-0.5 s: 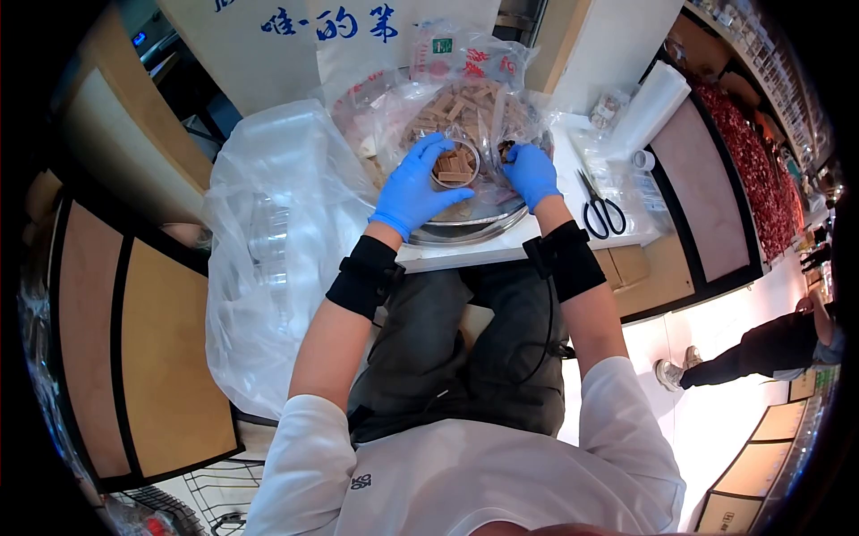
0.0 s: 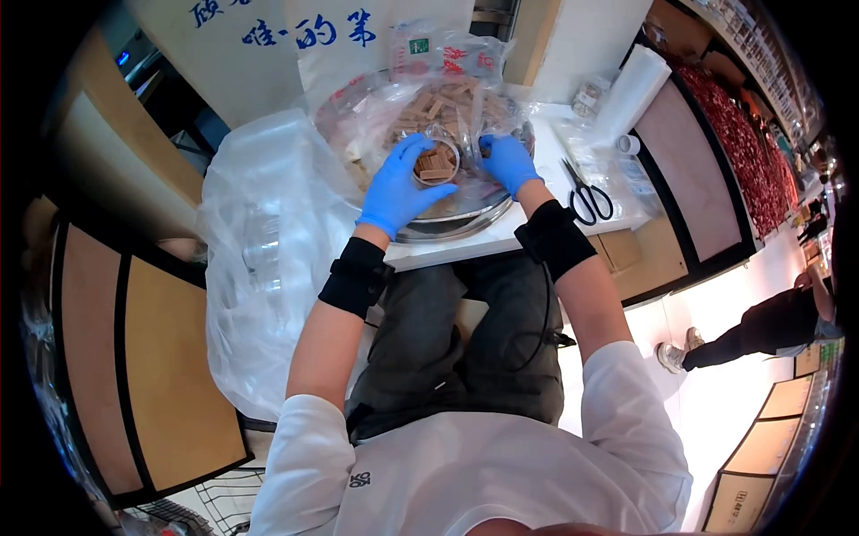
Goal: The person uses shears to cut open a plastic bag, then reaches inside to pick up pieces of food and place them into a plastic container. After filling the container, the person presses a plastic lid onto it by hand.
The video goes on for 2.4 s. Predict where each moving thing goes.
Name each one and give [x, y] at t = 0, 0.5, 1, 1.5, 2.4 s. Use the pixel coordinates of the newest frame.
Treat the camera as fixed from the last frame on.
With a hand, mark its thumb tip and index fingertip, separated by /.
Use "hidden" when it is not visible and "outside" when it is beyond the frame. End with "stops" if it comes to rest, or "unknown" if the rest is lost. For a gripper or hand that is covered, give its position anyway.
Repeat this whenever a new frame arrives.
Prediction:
right hand: [480, 153]/[482, 144] [482, 149]/[487, 141] [486, 146]/[491, 141] [485, 147]/[485, 142] [492, 156]/[498, 155]

